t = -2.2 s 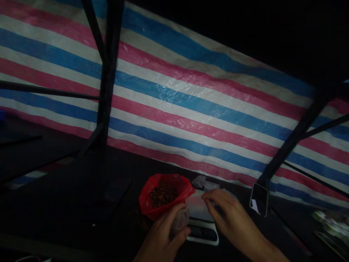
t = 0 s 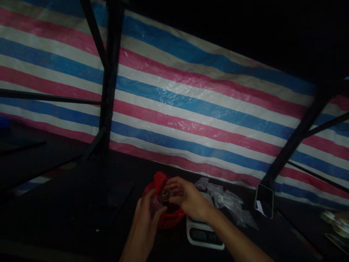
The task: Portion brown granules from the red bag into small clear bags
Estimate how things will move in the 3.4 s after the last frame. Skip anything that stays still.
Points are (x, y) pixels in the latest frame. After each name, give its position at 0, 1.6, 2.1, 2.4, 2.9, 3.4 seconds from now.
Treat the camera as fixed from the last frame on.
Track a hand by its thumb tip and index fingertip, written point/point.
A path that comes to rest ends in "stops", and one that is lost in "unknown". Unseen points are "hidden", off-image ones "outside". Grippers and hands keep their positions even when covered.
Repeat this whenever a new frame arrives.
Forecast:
small clear zip bag: (157, 205) (148, 213) (154, 209) (159, 206) stops
small clear plastic scoop cup: (166, 194) (164, 205) (171, 198) (175, 196) (172, 195) (168, 200)
left hand: (162, 203)/(157, 191) (158, 207)/(148, 191) (160, 203)/(153, 187) (164, 204)/(158, 188) (163, 203)/(156, 185) (163, 207)/(161, 189)
right hand: (169, 203)/(165, 186) (168, 215)/(157, 212) (175, 204)/(169, 195) (179, 202)/(172, 193) (175, 202)/(167, 192) (174, 209)/(162, 198)

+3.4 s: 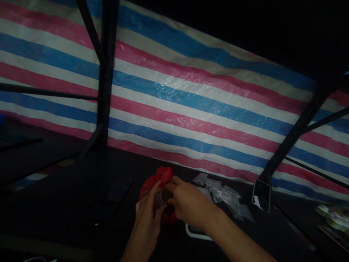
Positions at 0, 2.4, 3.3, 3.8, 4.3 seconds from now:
small clear zip bag: (160, 201) (148, 214) (155, 206) (160, 207) (155, 209)
small clear plastic scoop cup: (166, 195) hidden (173, 188) (170, 195) (177, 187)
left hand: (161, 201)/(160, 184) (157, 206)/(148, 193) (159, 204)/(154, 189) (166, 204)/(155, 189) (164, 203)/(150, 190)
right hand: (172, 203)/(160, 193) (164, 200)/(160, 194) (174, 194)/(170, 183) (176, 202)/(159, 194) (182, 191)/(168, 180)

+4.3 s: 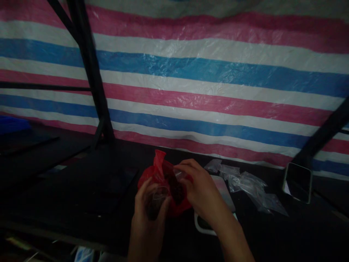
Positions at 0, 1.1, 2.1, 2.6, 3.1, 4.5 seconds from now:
small clear zip bag: (155, 202) (138, 199) (157, 196) (165, 194) (169, 193) (166, 191)
small clear plastic scoop cup: (179, 178) (163, 185) (171, 179) (177, 184) (176, 184) (185, 178)
left hand: (165, 196)/(149, 181) (148, 187)/(145, 185) unknown
right hand: (186, 181)/(168, 170) (170, 186)/(159, 181) (176, 185)/(165, 177) (181, 192)/(169, 185) (181, 192)/(162, 185) (174, 183)/(170, 177)

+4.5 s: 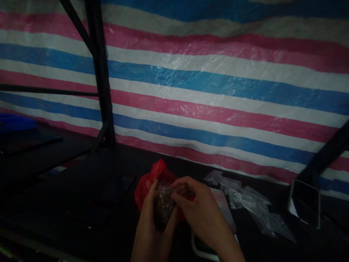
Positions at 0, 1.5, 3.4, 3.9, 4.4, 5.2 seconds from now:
small clear zip bag: (164, 204) (168, 198) (218, 206) (218, 206) (214, 201) (167, 194)
small clear plastic scoop cup: (184, 191) hidden (170, 187) (170, 187) (170, 187) hidden
left hand: (171, 202)/(157, 183) (164, 214)/(169, 203) (184, 221)/(192, 214) unknown
right hand: (172, 195)/(168, 188) (173, 192)/(169, 186) (244, 188)/(237, 188) (230, 188)/(226, 186) (212, 194)/(214, 179) (175, 206)/(168, 178)

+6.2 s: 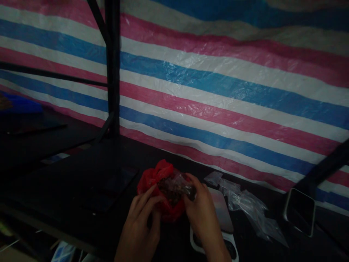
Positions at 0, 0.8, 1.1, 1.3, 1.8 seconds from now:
small clear zip bag: (182, 186) (214, 202) (217, 204) (217, 204) (214, 202)
left hand: (154, 205)/(164, 199) (169, 209)/(175, 204) (168, 210)/(175, 206) (167, 208)/(175, 206) (171, 209)/(179, 207)
right hand: (185, 194)/(183, 173) (220, 202)/(222, 189) (232, 192)/(227, 187) (229, 194)/(225, 188) (219, 198)/(218, 188)

